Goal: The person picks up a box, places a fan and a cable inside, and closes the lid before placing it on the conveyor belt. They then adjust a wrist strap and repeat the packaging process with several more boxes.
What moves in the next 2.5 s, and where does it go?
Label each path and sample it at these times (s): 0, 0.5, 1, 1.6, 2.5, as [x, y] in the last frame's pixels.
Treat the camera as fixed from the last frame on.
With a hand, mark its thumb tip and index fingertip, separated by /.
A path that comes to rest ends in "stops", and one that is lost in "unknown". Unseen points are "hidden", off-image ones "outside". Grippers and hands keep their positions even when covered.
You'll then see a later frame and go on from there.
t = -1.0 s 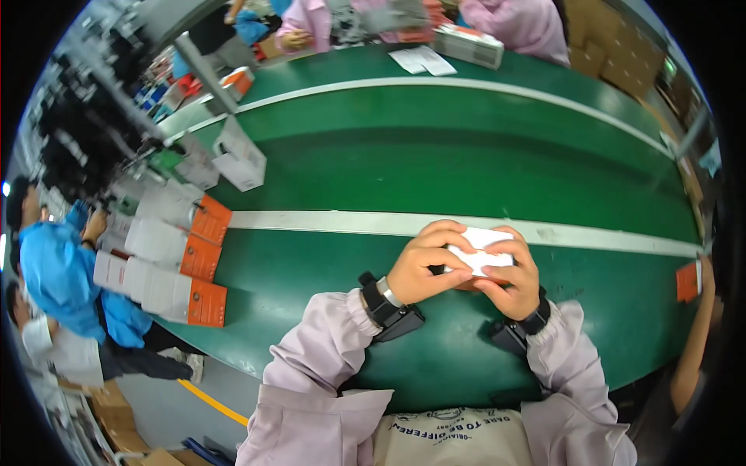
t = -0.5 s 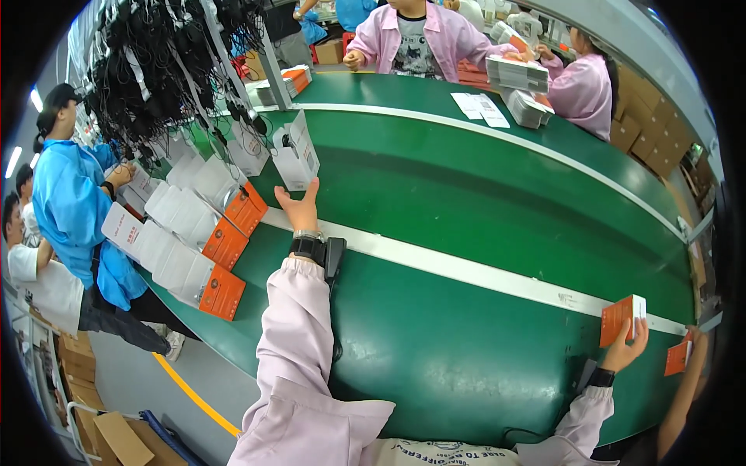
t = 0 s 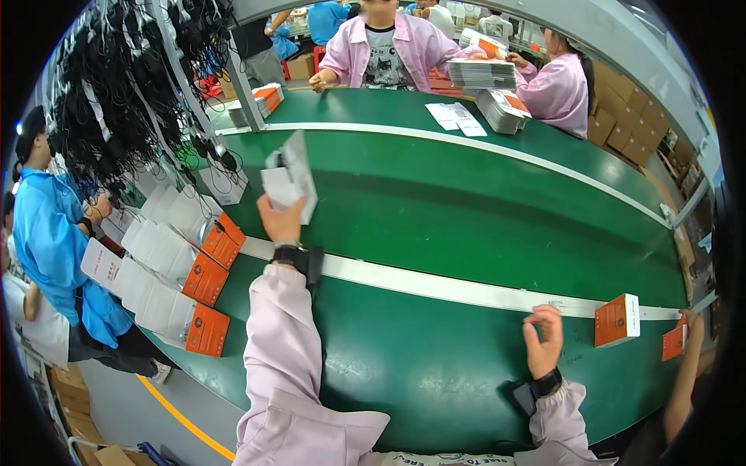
open orange and white box with fan and cable: [290, 182] [511, 293] [509, 308] [521, 322] [576, 326]
left hand: [303, 198]/[274, 193] [481, 354]/[466, 311] [498, 346]/[485, 289] [500, 355]/[481, 308] [554, 339]/[549, 291]
right hand: [531, 326]/[540, 313] [515, 330]/[518, 286] [533, 318]/[550, 297] [522, 321]/[539, 308] [589, 336]/[595, 331]

